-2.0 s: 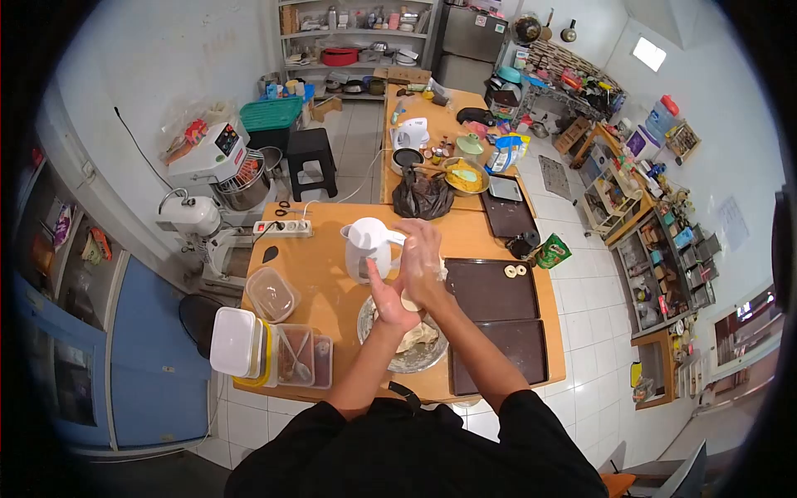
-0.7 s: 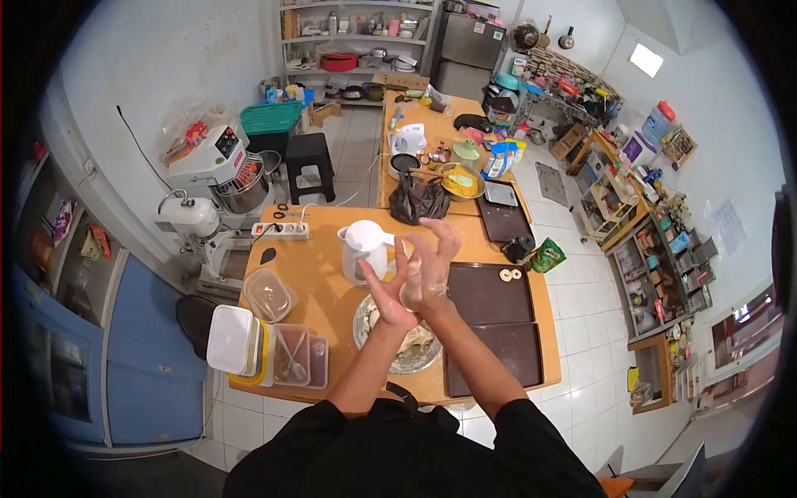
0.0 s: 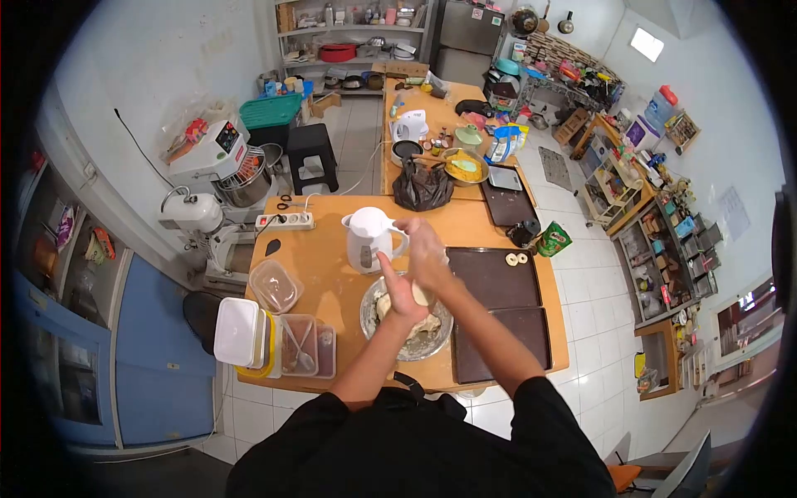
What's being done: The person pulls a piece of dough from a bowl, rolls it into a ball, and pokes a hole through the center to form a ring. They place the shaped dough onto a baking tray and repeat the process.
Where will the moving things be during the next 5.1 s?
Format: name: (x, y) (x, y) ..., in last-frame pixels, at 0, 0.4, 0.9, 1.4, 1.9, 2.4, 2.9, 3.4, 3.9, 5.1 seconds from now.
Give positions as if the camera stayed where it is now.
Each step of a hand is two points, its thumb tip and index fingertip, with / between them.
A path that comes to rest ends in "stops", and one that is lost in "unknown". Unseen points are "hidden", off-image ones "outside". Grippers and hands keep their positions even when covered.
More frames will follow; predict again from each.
left hand: (376, 254)/(421, 238) (369, 253)/(411, 229) (372, 250)/(420, 229) (371, 251)/(407, 223) (371, 249)/(415, 224) (369, 250)/(418, 231) (360, 253)/(408, 231) (371, 252)/(427, 239) (376, 254)/(415, 233) (368, 249)/(415, 229)
right hand: (405, 237)/(401, 228) (419, 262)/(421, 232) (427, 232)/(417, 216) (421, 227)/(418, 213) (424, 243)/(417, 223) (412, 225)/(410, 218) (410, 251)/(409, 232) (419, 223)/(417, 213) (401, 242)/(403, 227) (457, 244)/(448, 222)

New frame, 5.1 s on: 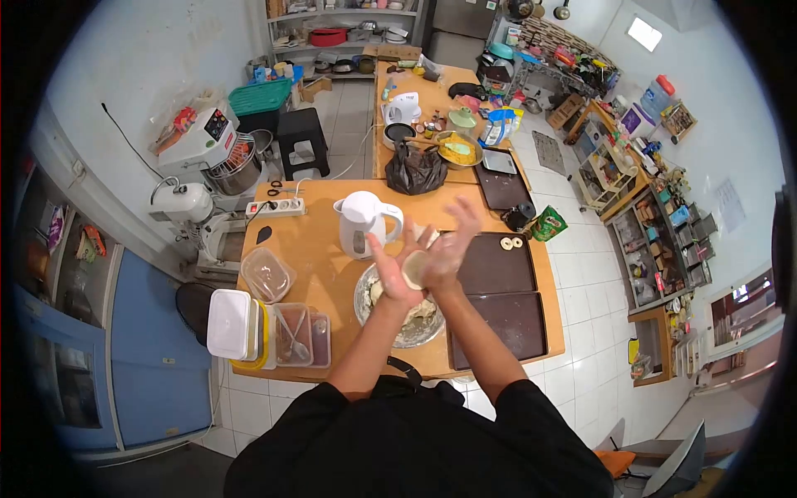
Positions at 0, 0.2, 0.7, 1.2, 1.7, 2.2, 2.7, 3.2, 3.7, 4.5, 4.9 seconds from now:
piece of pale dough: (416, 269) (415, 274) (415, 291) (400, 279) (406, 282) (403, 280) (396, 278) (392, 273) (390, 273) (398, 279) (394, 281)
left hand: (362, 235)/(410, 213) (363, 239)/(409, 218) (365, 246)/(414, 224) (350, 243)/(399, 225) (356, 243)/(405, 225) (351, 243)/(401, 222) (340, 242)/(389, 215) (338, 243)/(386, 217) (337, 243)/(384, 216) (346, 244)/(395, 218) (345, 246)/(395, 225)
right hand: (456, 229)/(446, 206) (442, 237)/(438, 211) (424, 228)/(414, 207) (412, 263)/(407, 244) (426, 283)/(425, 268) (422, 302)/(410, 283) (407, 304)/(401, 274) (402, 301)/(399, 271) (400, 300)/(395, 271) (407, 308)/(404, 277) (403, 310)/(402, 283)

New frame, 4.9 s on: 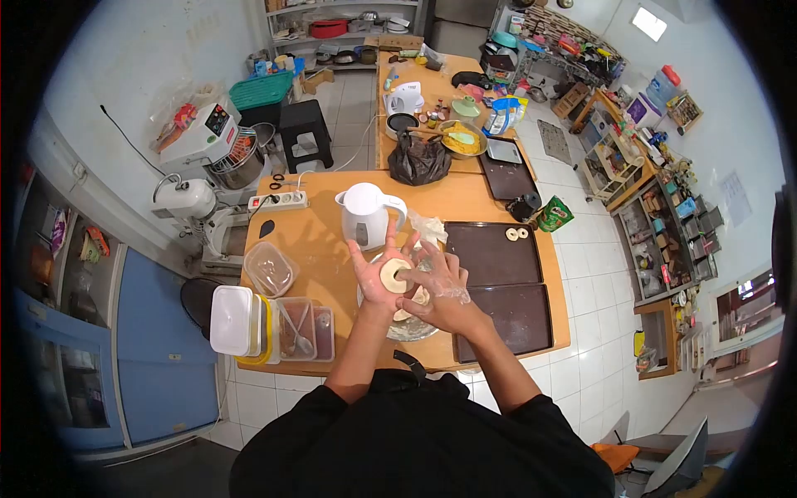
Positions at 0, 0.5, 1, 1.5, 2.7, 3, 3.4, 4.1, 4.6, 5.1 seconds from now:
piece of pale dough: (396, 275) (403, 281) (414, 282) (412, 287) (405, 282) (405, 279) (402, 282) (411, 288) (434, 268) (423, 262)
left hand: (346, 240)/(396, 217) (363, 244)/(415, 230) (374, 244)/(423, 234) (376, 248)/(425, 238) (366, 242)/(417, 228) (366, 240)/(415, 225) (363, 244)/(410, 227) (369, 247)/(413, 235) (396, 243)/(436, 244) (418, 264)/(420, 260)
right hand: (404, 305)/(403, 277) (409, 307)/(412, 274) (419, 308)/(423, 274) (416, 308)/(416, 277) (421, 312)/(414, 284) (414, 309)/(413, 273) (410, 316)/(407, 283) (416, 310)/(415, 284) (433, 276)/(429, 265) (431, 263)/(426, 260)

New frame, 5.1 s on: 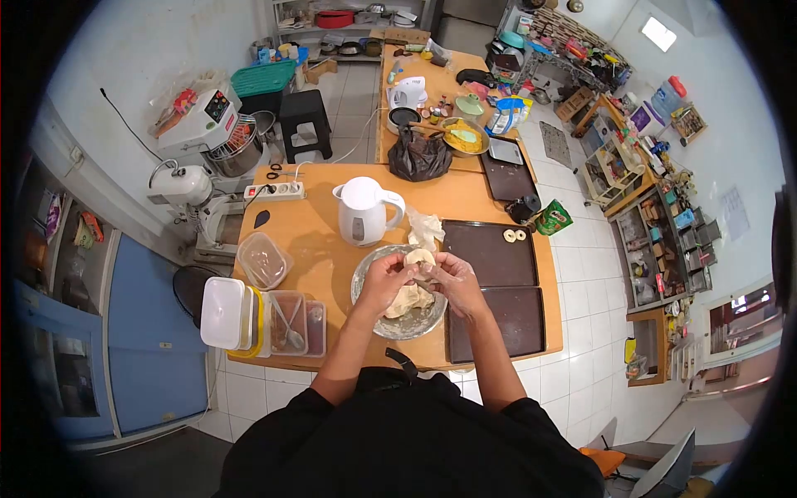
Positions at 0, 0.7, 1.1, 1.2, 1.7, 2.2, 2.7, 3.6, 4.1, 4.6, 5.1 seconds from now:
piece of pale dough: (420, 261) (413, 266) (414, 274) (416, 274) (418, 276) (421, 277) (449, 272) (497, 242) (496, 236) stops
left hand: (414, 264)/(417, 260) (407, 263)/(414, 262) (411, 272)/(416, 274) (409, 269)/(416, 271) (412, 278)/(415, 275) (413, 274)/(416, 272) (444, 266)/(446, 264) (493, 236)/(493, 233) stops
right hand: (427, 263)/(423, 260) (423, 263)/(415, 256) (423, 269)/(421, 260) (425, 271)/(424, 260) (425, 273)/(424, 264) (428, 275)/(429, 266) (458, 267)/(456, 260) (505, 241)/(506, 237) (502, 233)/(503, 231) (504, 230)/(507, 230) (508, 244)/(509, 245)

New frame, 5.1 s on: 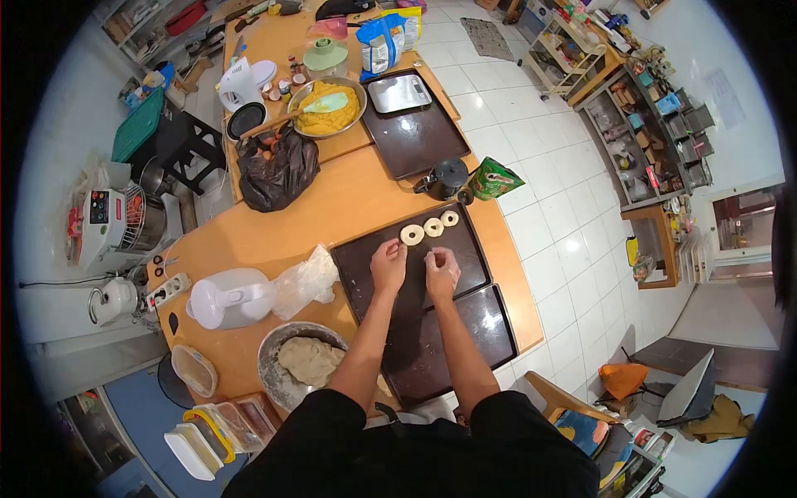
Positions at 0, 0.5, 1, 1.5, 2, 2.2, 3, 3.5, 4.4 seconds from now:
left hand: (404, 244)/(396, 239) (383, 298)/(381, 291) (346, 312)/(341, 299) (291, 354)/(289, 344) (296, 376)/(277, 360) (316, 386)/(293, 362) (322, 376)/(310, 352) (324, 371)/(313, 349) unknown
right hand: (431, 250)/(433, 249) (408, 290)/(412, 279) (371, 311)/(377, 294) (320, 356)/(323, 345) (321, 378)/(314, 356) (338, 365)/(334, 346) (330, 373)/(329, 353) (327, 386)/(332, 378) (326, 412)/(337, 403)

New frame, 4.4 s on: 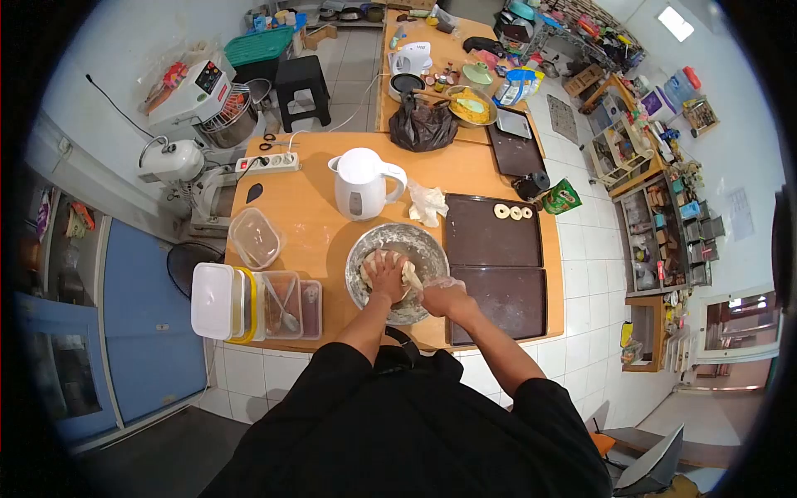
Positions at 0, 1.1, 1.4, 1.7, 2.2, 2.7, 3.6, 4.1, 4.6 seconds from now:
piece of pale dough: (427, 291) (443, 257) (443, 261) (427, 265) (401, 271) (401, 273) (402, 277) (406, 278) (410, 280)
right hand: (423, 292)/(430, 292) (441, 241)/(433, 242) (444, 240)/(446, 224) (408, 252)/(422, 221) (409, 252)/(421, 226) (422, 259)/(403, 251) (405, 263)/(401, 269) (409, 267)/(414, 254) (424, 261)/(431, 245)

